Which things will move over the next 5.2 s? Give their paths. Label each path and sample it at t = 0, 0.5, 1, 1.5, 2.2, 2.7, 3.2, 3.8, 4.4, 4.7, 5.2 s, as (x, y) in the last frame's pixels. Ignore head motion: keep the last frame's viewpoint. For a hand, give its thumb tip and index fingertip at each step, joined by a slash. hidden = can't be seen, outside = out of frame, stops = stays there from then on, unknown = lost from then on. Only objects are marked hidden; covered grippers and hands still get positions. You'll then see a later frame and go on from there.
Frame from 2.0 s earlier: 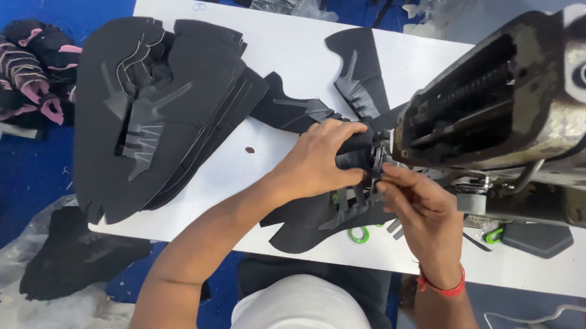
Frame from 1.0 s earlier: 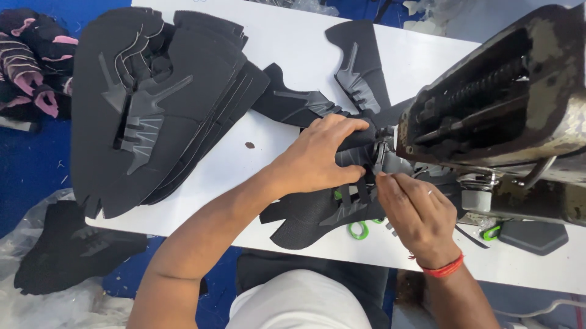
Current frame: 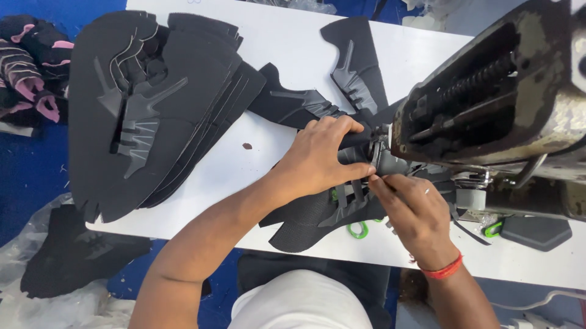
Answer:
black shoe upper with grey overlay: (353, 190) (354, 190) (358, 187) (354, 178) (355, 168) (368, 175) (371, 174) (372, 169) (370, 174) stops
black shoe upper with grey overlay: (311, 103) (311, 103) (311, 103) (311, 103) (311, 103) (311, 103) (311, 103) (311, 103) (313, 77) (336, 81) (328, 61)
green-handled scissors: (356, 226) (356, 226) (356, 226) (356, 226) (356, 226) hidden hidden hidden (350, 254) (359, 261) (341, 233)
left hand: (369, 174)/(357, 131) (370, 180)/(358, 131) (371, 176)/(361, 129) (364, 166)/(361, 116) (360, 152)/(358, 106) (355, 163)/(355, 154) (356, 166)/(353, 159) (357, 163)/(357, 158) (324, 120)/(321, 106) (323, 103)/(338, 83) (301, 84)/(303, 64)
right hand: (380, 191)/(376, 177) (385, 189)/(393, 164) (387, 185)/(396, 162) (389, 171)/(401, 159) (370, 206)/(373, 201) (397, 219)/(415, 192) (428, 201)/(438, 211) (373, 235)/(374, 224) (354, 254)/(354, 245) (341, 258)/(355, 240) (337, 226)/(335, 212)

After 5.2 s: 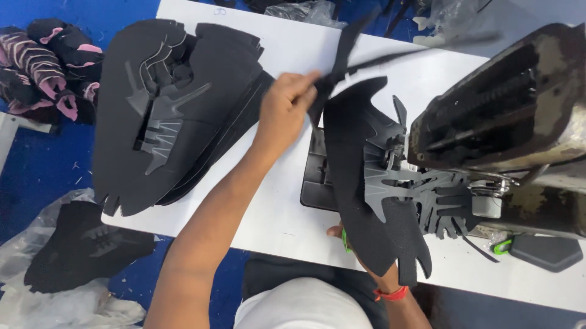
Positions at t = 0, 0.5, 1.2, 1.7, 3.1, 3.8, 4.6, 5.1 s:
black shoe upper with grey overlay: (377, 181) (376, 175) (373, 180) (367, 178) (375, 165) (364, 165) (367, 163) (365, 161)
green-handled scissors: (345, 238) (321, 189) (357, 216) stops
left hand: (313, 92)/(315, 72) (374, 123)/(382, 94) (377, 163)/(377, 138) (369, 156)/(375, 122) (407, 131)/(427, 116) (369, 153)/(368, 116) (376, 178)/(374, 132) (371, 176)/(375, 134)
right hand: (342, 230)/(340, 217) (368, 270)/(382, 243) (435, 193)/(409, 165) (428, 187)/(395, 163) (418, 190)/(407, 170) (407, 177)/(408, 174) (390, 184)/(395, 166) (397, 184)/(396, 167)

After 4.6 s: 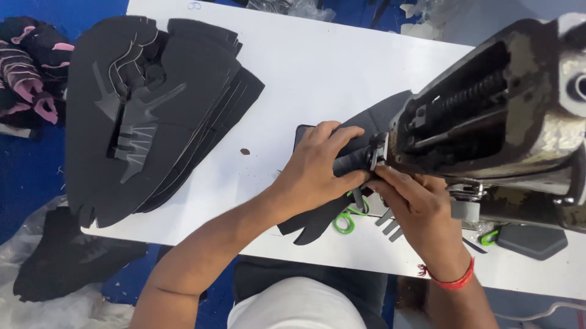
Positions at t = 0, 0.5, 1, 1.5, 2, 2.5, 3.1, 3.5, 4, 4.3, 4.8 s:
left hand: (362, 178)/(359, 131) (357, 176)/(360, 132) (355, 175)/(363, 133) (355, 174)/(362, 133) (355, 177)/(362, 135) (354, 175)/(361, 137) (368, 180)/(361, 136) (366, 180)/(360, 137) (373, 188)/(351, 142) (376, 187)/(348, 143) (374, 177)/(361, 127)
right hand: (376, 184)/(380, 165) (383, 184)/(382, 167) (380, 190)/(376, 176) (377, 187)/(373, 176) (386, 196)/(373, 174) (374, 178)/(376, 175) (376, 193)/(368, 179) (394, 186)/(392, 174) (406, 180)/(402, 171) (441, 169)/(425, 152) (401, 183)/(407, 176)

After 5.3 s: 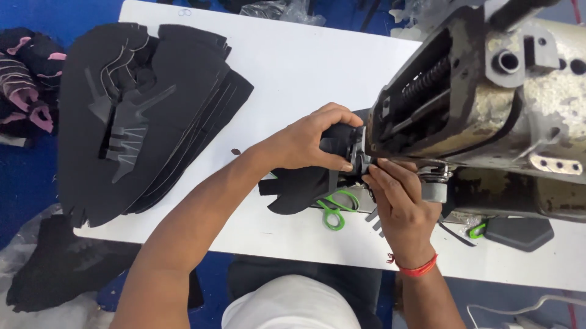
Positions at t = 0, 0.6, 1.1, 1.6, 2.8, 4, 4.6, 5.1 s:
black shoe upper with grey overlay: (337, 149) (336, 147) (339, 143) (331, 163) (361, 175) (357, 173) (359, 173) (363, 170)
left hand: (348, 169)/(359, 125) (343, 170)/(361, 123) (344, 167)/(363, 119) (349, 150)/(352, 126) (347, 160)/(345, 150) (359, 189)/(363, 188) (342, 166)/(342, 161) (341, 161)/(348, 155)
right hand: (366, 175)/(373, 167) (370, 171)/(375, 162) (373, 166)/(379, 159) (343, 225)/(316, 216) (391, 211)/(409, 194) (473, 152)/(485, 133) (410, 215)/(415, 207) (423, 205)/(417, 189)

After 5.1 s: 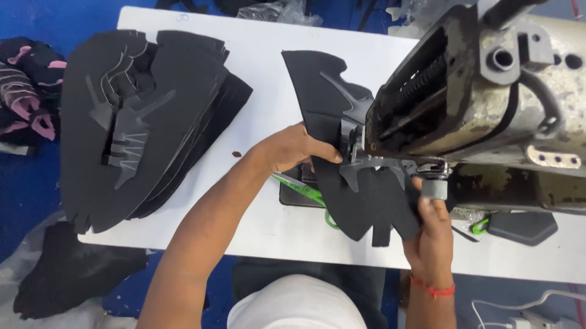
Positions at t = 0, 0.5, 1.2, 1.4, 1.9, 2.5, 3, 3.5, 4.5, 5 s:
black shoe upper with grey overlay: (359, 166) (358, 176) (338, 160) (333, 158) (333, 159) (335, 161) (332, 159) (334, 158) (343, 166) (339, 149)
left hand: (336, 158)/(344, 151) (340, 159)/(331, 123) (343, 172)/(341, 137) (342, 171)/(338, 137) (338, 172)/(340, 140) (335, 170)/(340, 140) (340, 168)/(340, 141) (344, 170)/(339, 141) (351, 172)/(336, 137) (345, 166)/(352, 131)
right hand: (420, 199)/(414, 183) (385, 234)/(387, 223) (364, 186)/(368, 168) (351, 184)/(357, 160) (356, 181)/(355, 164) (361, 185)/(354, 170) (360, 190)/(351, 168) (364, 190)/(352, 171) (371, 177)/(375, 163) (365, 172)/(373, 161)

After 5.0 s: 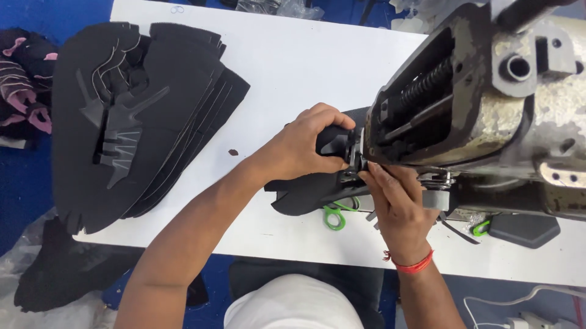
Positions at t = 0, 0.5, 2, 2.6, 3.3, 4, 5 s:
black shoe upper with grey overlay: (337, 151) (332, 168) (360, 175) (360, 174) (356, 172) (346, 167) (359, 172)
left hand: (343, 168)/(351, 132) (338, 159)/(350, 117) (345, 161)/(343, 149) (346, 158)/(344, 146) (336, 176)/(337, 159) (347, 179)/(343, 183) (348, 171)/(333, 116)
right hand: (363, 175)/(372, 164) (349, 206)/(357, 206) (399, 193)/(420, 172) (382, 203)/(406, 189) (422, 184)/(454, 161) (416, 175)/(421, 174) (398, 205)/(399, 187)

